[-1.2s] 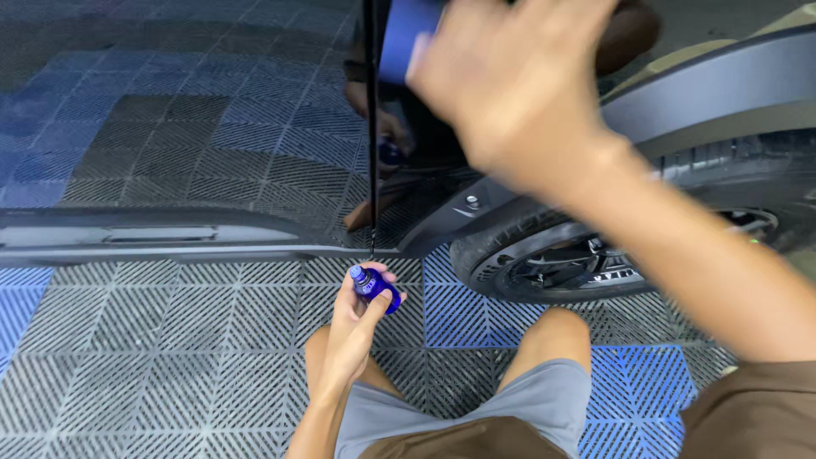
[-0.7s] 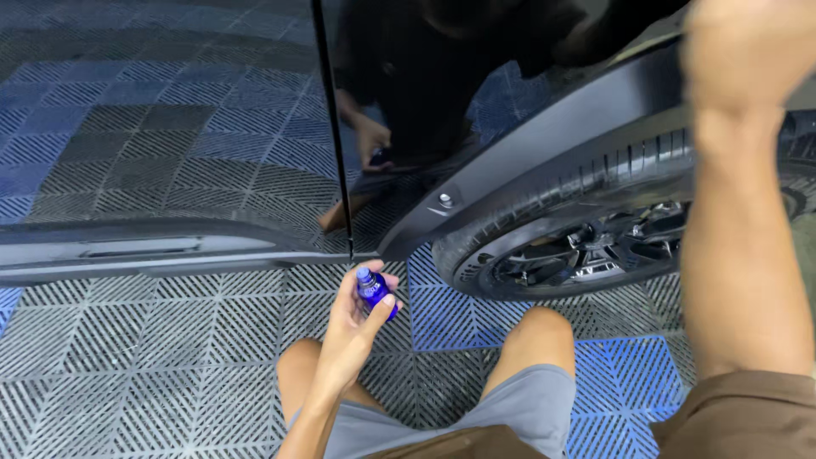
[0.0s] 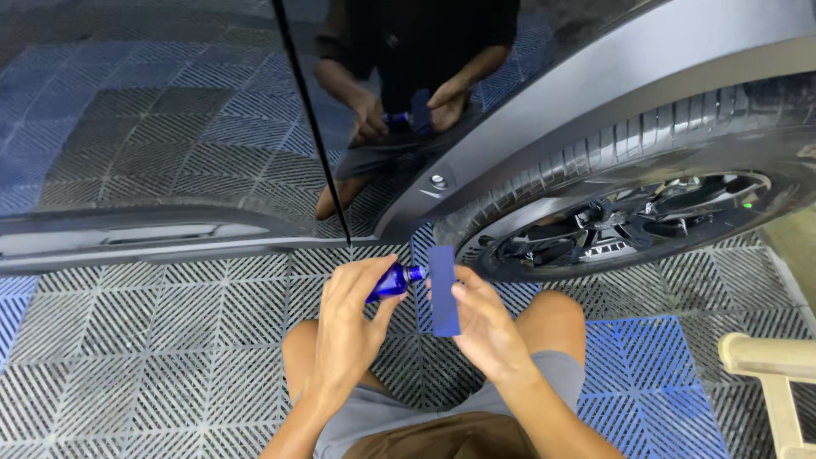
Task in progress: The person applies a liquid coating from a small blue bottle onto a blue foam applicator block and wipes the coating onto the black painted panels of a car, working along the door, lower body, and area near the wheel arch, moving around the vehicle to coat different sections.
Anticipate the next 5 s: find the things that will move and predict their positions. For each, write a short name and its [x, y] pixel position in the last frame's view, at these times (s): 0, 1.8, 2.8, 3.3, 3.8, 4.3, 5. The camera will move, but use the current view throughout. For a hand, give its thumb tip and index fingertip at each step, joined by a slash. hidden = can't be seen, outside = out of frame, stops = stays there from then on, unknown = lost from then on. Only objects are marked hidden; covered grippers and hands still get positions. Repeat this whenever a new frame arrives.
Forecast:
small blue glass bottle: [391, 280] [422, 278] [349, 310] [347, 306] [355, 304] [348, 313] [458, 264]
blue foam applicator block: [442, 291] hidden [365, 234] [355, 225] [362, 176] [359, 232] [404, 149]
left hand: [401, 294]/[391, 256] [440, 295]/[428, 259] [369, 322]/[353, 293] [366, 317]/[351, 288] [374, 316]/[359, 287] [369, 323]/[353, 295] [476, 284]/[469, 245]
right hand: [457, 290]/[445, 272] outside [384, 257]/[386, 249] [374, 241]/[359, 224] [378, 197]/[357, 185] [385, 247]/[382, 239] outside

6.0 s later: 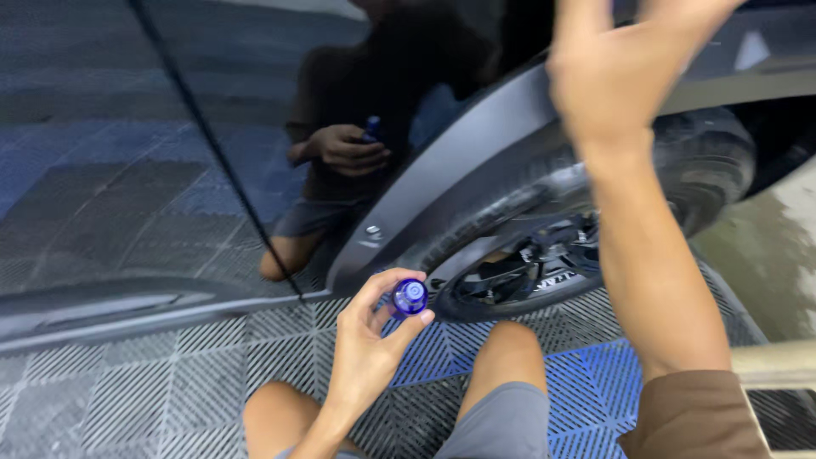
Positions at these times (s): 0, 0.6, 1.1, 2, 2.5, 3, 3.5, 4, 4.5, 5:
small blue glass bottle: [409, 298] [342, 328] [276, 354] [321, 309] [424, 300] [596, 253] [696, 224] [635, 258] [683, 232] [655, 228]
blue foam applicator block: [336, 173] [302, 245] [303, 256] [558, 61] [556, 59] [785, 58] outside outside outside outside
left hand: [428, 315]/[417, 278] [364, 342]/[345, 304] [302, 362]/[283, 330] [342, 328]/[331, 290] [441, 324]/[442, 282] [610, 277]/[607, 238] [714, 246]/[704, 208] [660, 275]/[639, 237] [703, 252]/[686, 214] [681, 245]/[661, 211]
right hand: [544, 5]/outside [312, 255]/[299, 237] [323, 274]/[308, 262] [529, 95]/[533, 83] [527, 47]/[560, 39] unknown

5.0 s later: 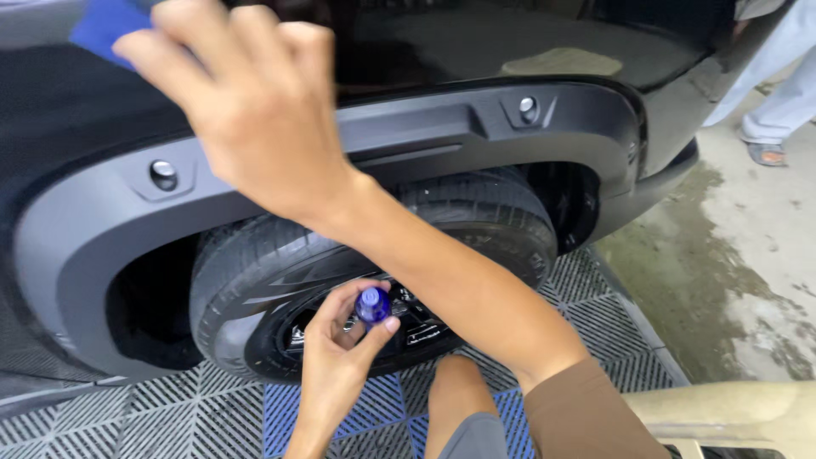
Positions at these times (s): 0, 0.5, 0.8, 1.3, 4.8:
small blue glass bottle: [372, 306] [408, 237] [301, 189] outside outside
blue foam applicator block: [121, 33] [706, 37] outside hidden hidden
left hand: [399, 322]/[383, 286] [429, 260]/[414, 214] [333, 205]/[310, 151] [43, 240]/outside outside
right hand: [202, 69]/[155, 28] [695, 38]/[739, 0] [444, 50]/[451, 15] [17, 32]/outside outside

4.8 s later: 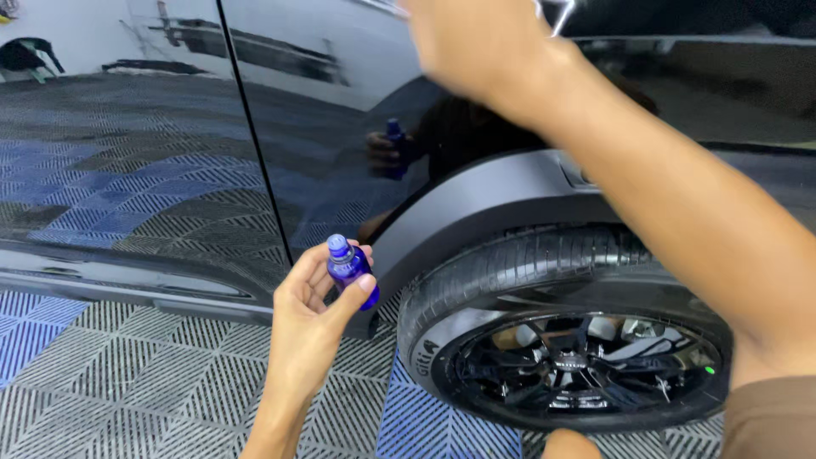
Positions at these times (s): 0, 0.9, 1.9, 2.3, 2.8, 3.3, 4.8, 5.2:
small blue glass bottle: [351, 272] [239, 326] [377, 298] [570, 293] [698, 312] [657, 359] outside outside
left hand: [370, 280]/[356, 245] [254, 332]/[244, 304] [395, 309]/[382, 273] [590, 315]/[576, 268] [722, 339]/[704, 292] [675, 388]/[669, 346] outside outside
right hand: [411, 73]/[402, 65] [329, 325]/[330, 316] unknown

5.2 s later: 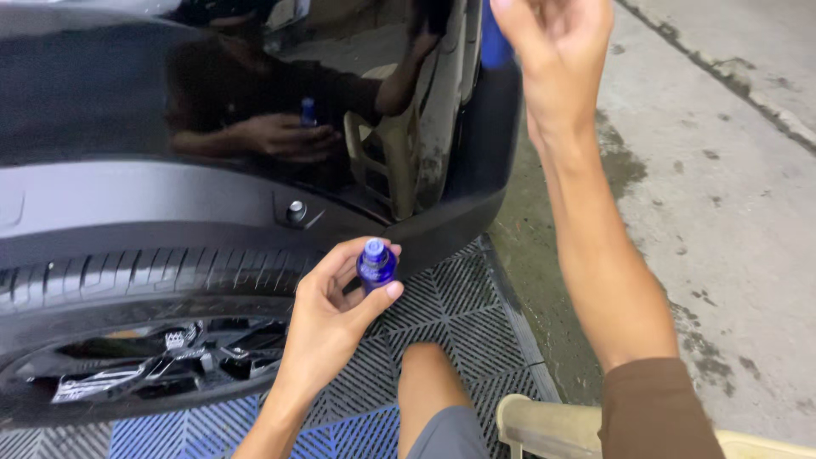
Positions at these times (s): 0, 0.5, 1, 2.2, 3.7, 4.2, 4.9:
small blue glass bottle: [376, 266] [380, 254] [361, 271] [331, 275] [360, 296] [334, 313] [304, 322]
blue foam applicator block: [495, 31] [466, 51] [461, 168] [418, 156] [413, 313] [378, 217] [388, 116]
left hand: [397, 289]/[388, 248] [403, 274]/[393, 232] [382, 293]/[373, 249] [355, 296]/[344, 253] [371, 312]/[363, 270] [356, 323]/[345, 288] [326, 335]/[312, 298]
right hand: [500, 2]/outside [476, 29]/[497, 44] [456, 177]/[468, 158] [408, 161]/[421, 151] [424, 312]/[412, 296] [381, 229]/[380, 218] [354, 109]/[354, 90]

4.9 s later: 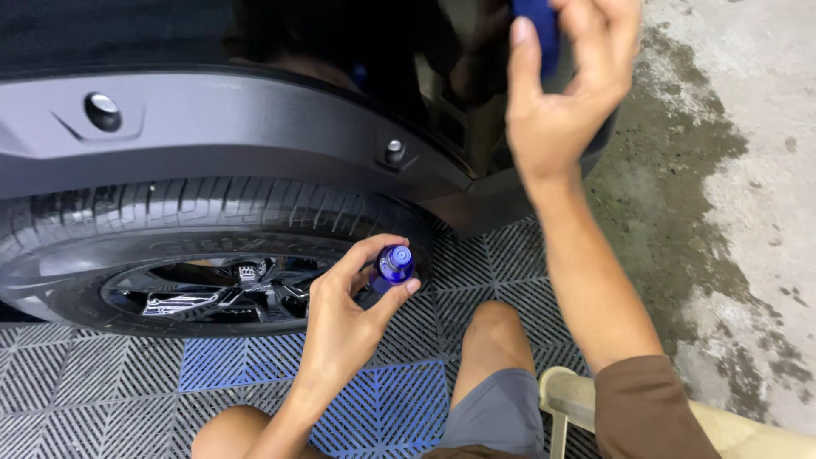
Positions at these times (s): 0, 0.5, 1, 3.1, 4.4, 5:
small blue glass bottle: [391, 268] [418, 261] [433, 257] [436, 260] [331, 293] [387, 295]
blue foam applicator block: [535, 31] [437, 141] [535, 125] outside hidden [585, 167]
left hand: [414, 284]/[401, 243] [440, 280]/[429, 239] [455, 276]/[445, 234] [457, 277]/[445, 237] [352, 306]/[341, 271] [404, 315]/[398, 278]
right hand: [490, 22]/outside [468, 144]/[467, 129] [511, 149]/[522, 141] [530, 24]/[520, 9] unknown

